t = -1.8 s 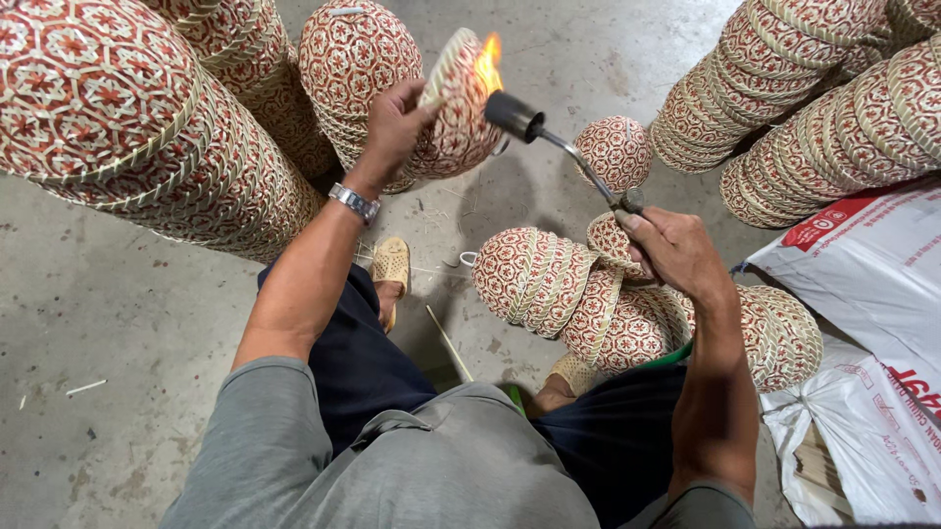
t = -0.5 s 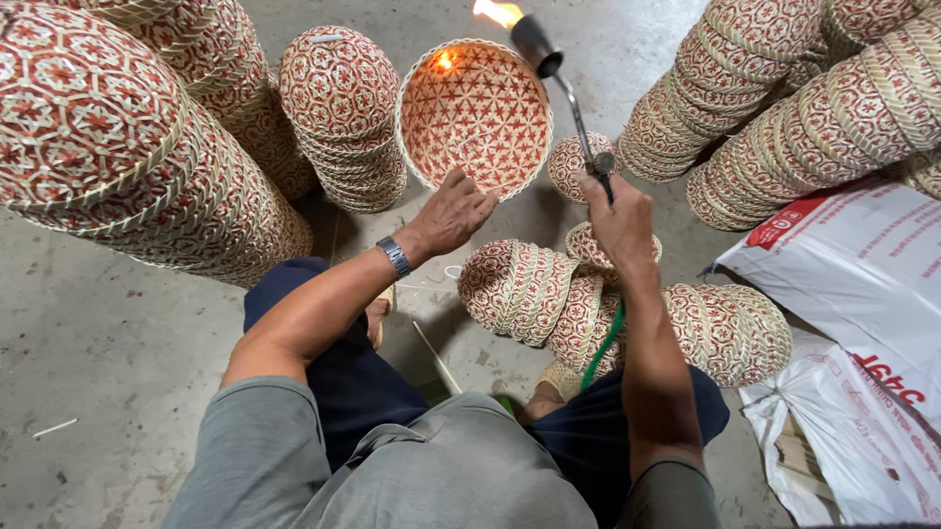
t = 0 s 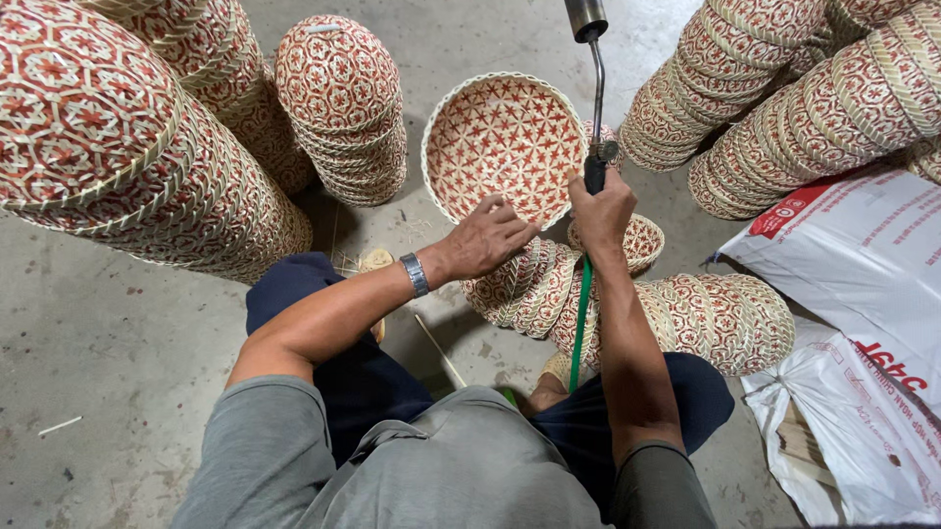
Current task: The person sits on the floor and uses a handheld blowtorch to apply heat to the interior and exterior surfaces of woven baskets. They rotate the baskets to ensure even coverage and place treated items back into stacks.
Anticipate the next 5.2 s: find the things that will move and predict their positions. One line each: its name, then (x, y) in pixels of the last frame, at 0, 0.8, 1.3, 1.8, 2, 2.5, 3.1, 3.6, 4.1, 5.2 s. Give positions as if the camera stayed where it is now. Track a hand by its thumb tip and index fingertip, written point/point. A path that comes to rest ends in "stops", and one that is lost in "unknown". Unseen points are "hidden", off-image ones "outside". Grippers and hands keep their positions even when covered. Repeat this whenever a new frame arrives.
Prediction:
handheld blowtorch: (598, 88) (584, 127) (527, 175) (506, 178) (518, 174) (527, 147) (489, 142) (535, 167) (530, 139) (566, 149)
red and cream woven basket: (504, 151) (513, 186) (494, 111) (468, 84) (441, 72) (452, 70) (483, 87) (432, 60) (457, 62) (435, 80)
left hand: (519, 243)/(540, 221) (450, 161)/(452, 167) (437, 144)/(440, 127) (418, 135)/(407, 109) (403, 125)/(376, 100) (414, 133)/(396, 113) (438, 140)/(431, 123) (405, 123)/(378, 96) (414, 130)/(382, 97) (374, 101)/(368, 96)
right hand: (572, 174)/(584, 186) (593, 203)/(600, 218) (551, 233)/(572, 239) (538, 228)/(553, 230) (549, 234)/(566, 245) (543, 210)/(558, 226) (524, 201)/(540, 214) (559, 230)/(569, 236) (546, 205)/(560, 213) (587, 220)/(602, 241)

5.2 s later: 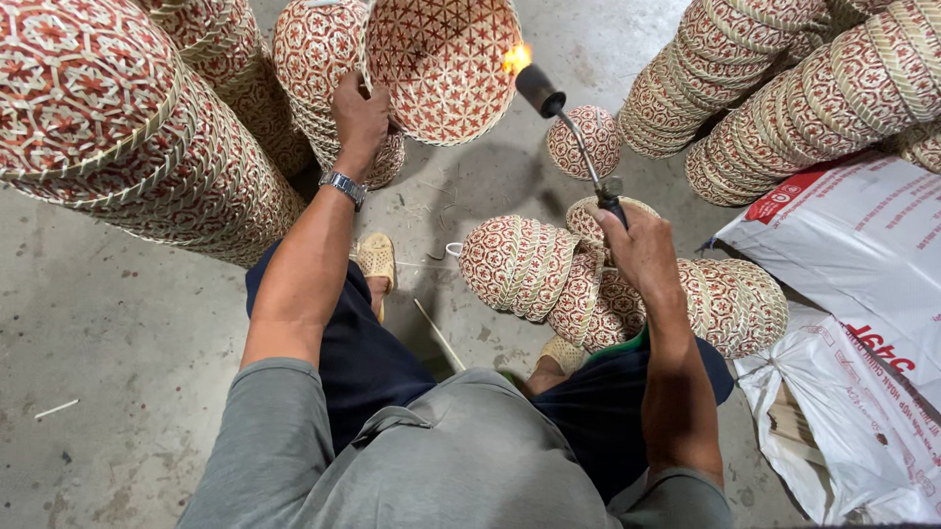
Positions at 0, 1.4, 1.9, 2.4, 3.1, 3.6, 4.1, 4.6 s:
handheld blowtorch: (576, 138) (539, 169) (526, 173) (521, 193) (617, 154) (584, 163) (543, 174) (613, 125)
red and cream woven basket: (443, 63) (493, 109) (501, 124) (490, 123) (497, 188) (450, 106) (436, 72) (369, 35)
left hand: (380, 83)/(374, 78) (424, 108)/(410, 84) (433, 112)/(423, 83) (429, 118)/(437, 81) (465, 202)/(462, 193) (386, 83)/(394, 99) (372, 78)/(386, 84) (308, 47)/(311, 39)
right hand: (596, 211)/(609, 233) (557, 218)/(577, 229) (549, 223)/(571, 231) (552, 237)/(579, 247) (632, 220)/(641, 244) (619, 237)/(625, 264) (587, 245)/(590, 262) (630, 207)/(631, 234)

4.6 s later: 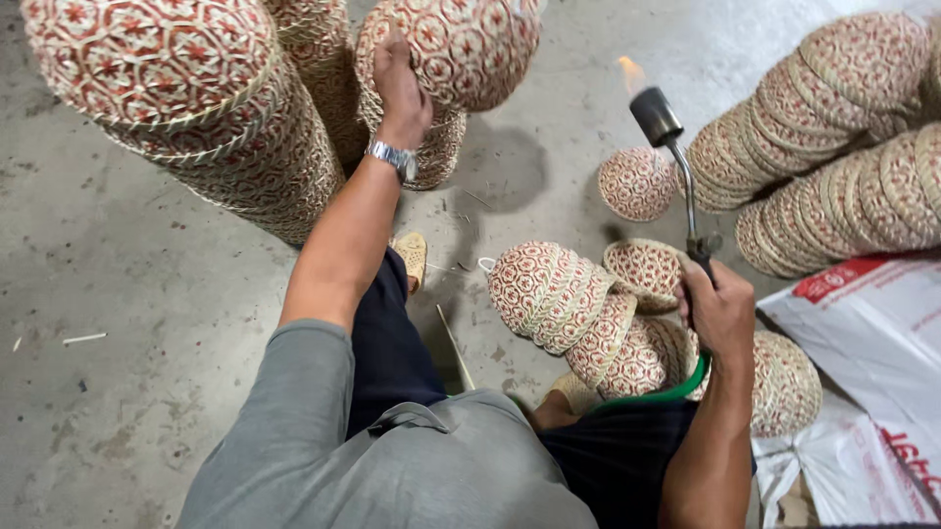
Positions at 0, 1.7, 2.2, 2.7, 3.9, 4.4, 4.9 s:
handheld blowtorch: (684, 176) (669, 185) (664, 186) (741, 182) (679, 225) (593, 212) (688, 242)
red and cream woven basket: (520, 285) (520, 285) (520, 285) (520, 285) (528, 263) (520, 262) (503, 253)
nested bunch of woven baskets: (576, 307) (576, 307) (576, 307) (576, 307) (589, 286) (586, 271) (631, 277)
right hand: (684, 260)/(678, 288) (675, 259)/(674, 285) (673, 260)/(675, 284) (723, 258)/(713, 277) (640, 276)/(647, 286) (553, 275)/(577, 281) (636, 281)/(654, 291)

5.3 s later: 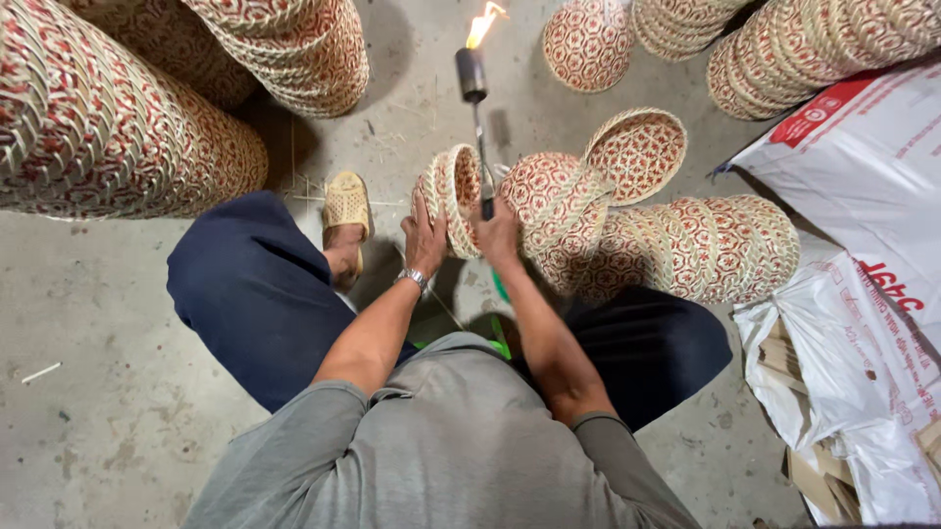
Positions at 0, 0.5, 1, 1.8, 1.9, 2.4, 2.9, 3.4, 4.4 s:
handheld blowtorch: (479, 135) (531, 103) (580, 102) (603, 42) outside (548, 48) (520, 39) (539, 27) outside
red and cream woven basket: hidden (445, 220) (415, 213) outside outside outside outside outside outside
red and cream woven basket: (435, 201) (425, 230) (414, 242) (380, 230) stops
red and cream woven basket: (468, 200) (482, 207) (502, 194) (525, 196) stops
left hand: (443, 221)/(433, 197) (422, 228)/(410, 196) (384, 237)/(365, 221) (327, 26)/(319, 7) (328, 11)/outside outside outside outside outside
right hand: (472, 208)/(485, 210) (502, 191)/(520, 192) (531, 185)/(548, 189) (582, 142)/(592, 153) (612, 118)/(621, 125) (579, 145)/(601, 137) (557, 136)/(579, 130) (574, 121)/(596, 123) (600, 95)/(622, 107)

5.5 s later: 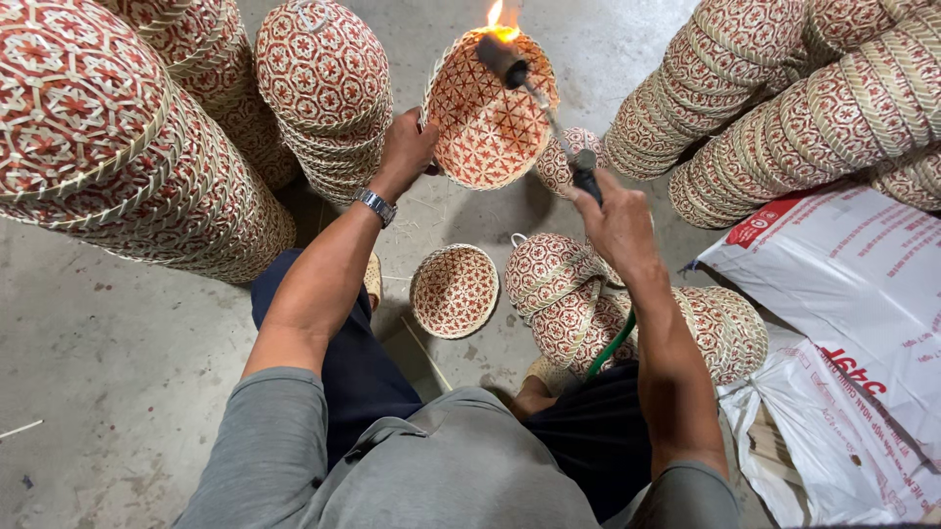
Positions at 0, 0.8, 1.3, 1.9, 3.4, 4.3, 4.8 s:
handheld blowtorch: (547, 112) (566, 150) (544, 171) (536, 151) (624, 186) (557, 208) (566, 176)
red and cream woven basket: (490, 109) (481, 93) (468, 78) (488, 106) (551, 285) (526, 158) (508, 122)
left hand: (434, 121)/(434, 121) (428, 112)/(424, 113) (422, 124)/(418, 96) (448, 152)/(446, 136) (515, 242)/(510, 244) (481, 178)/(480, 176) (469, 167)/(461, 150)
right hand: (569, 186)/(585, 179) (577, 212)/(594, 217) (572, 234)/(588, 235) (556, 213)/(573, 216) (609, 259)/(625, 270) (573, 260)/(585, 268) (569, 245)/(580, 252)

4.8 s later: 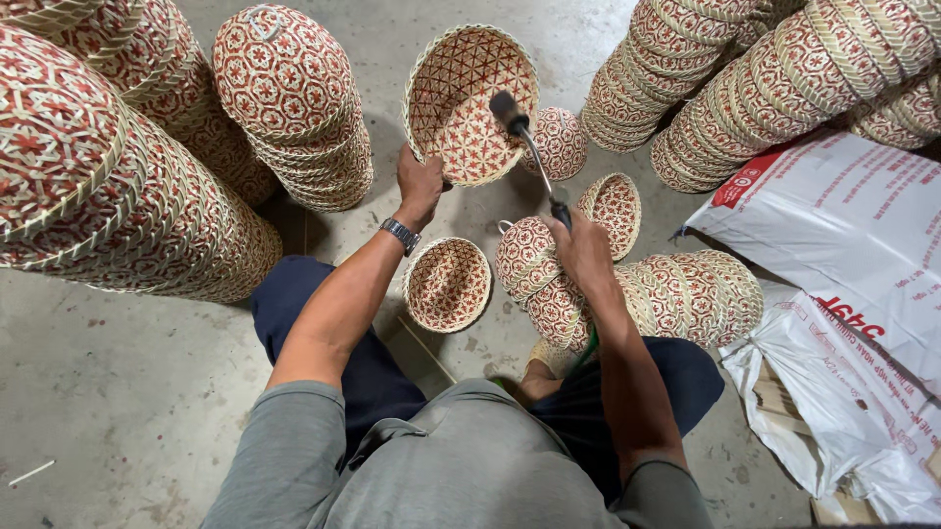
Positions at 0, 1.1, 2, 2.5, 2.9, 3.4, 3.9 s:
handheld blowtorch: (534, 151) (509, 182) (569, 156) (555, 163) (563, 152) (561, 155) (536, 132)
red and cream woven basket: (470, 104) (411, 66) (435, 59) (417, 70) (427, 88) (431, 113) (437, 134)
left hand: (437, 155)/(428, 139) (395, 130)/(379, 116) (379, 101)/(372, 98) (353, 83)/(344, 91) (362, 86)/(357, 94) (366, 94)/(365, 101) (387, 102)/(379, 106)
right hand: (546, 221)/(558, 226) (549, 247)/(558, 247) (599, 220)/(607, 234) (591, 226)/(601, 232) (590, 218)/(604, 232) (592, 213)/(607, 235) (571, 198)/(586, 217)

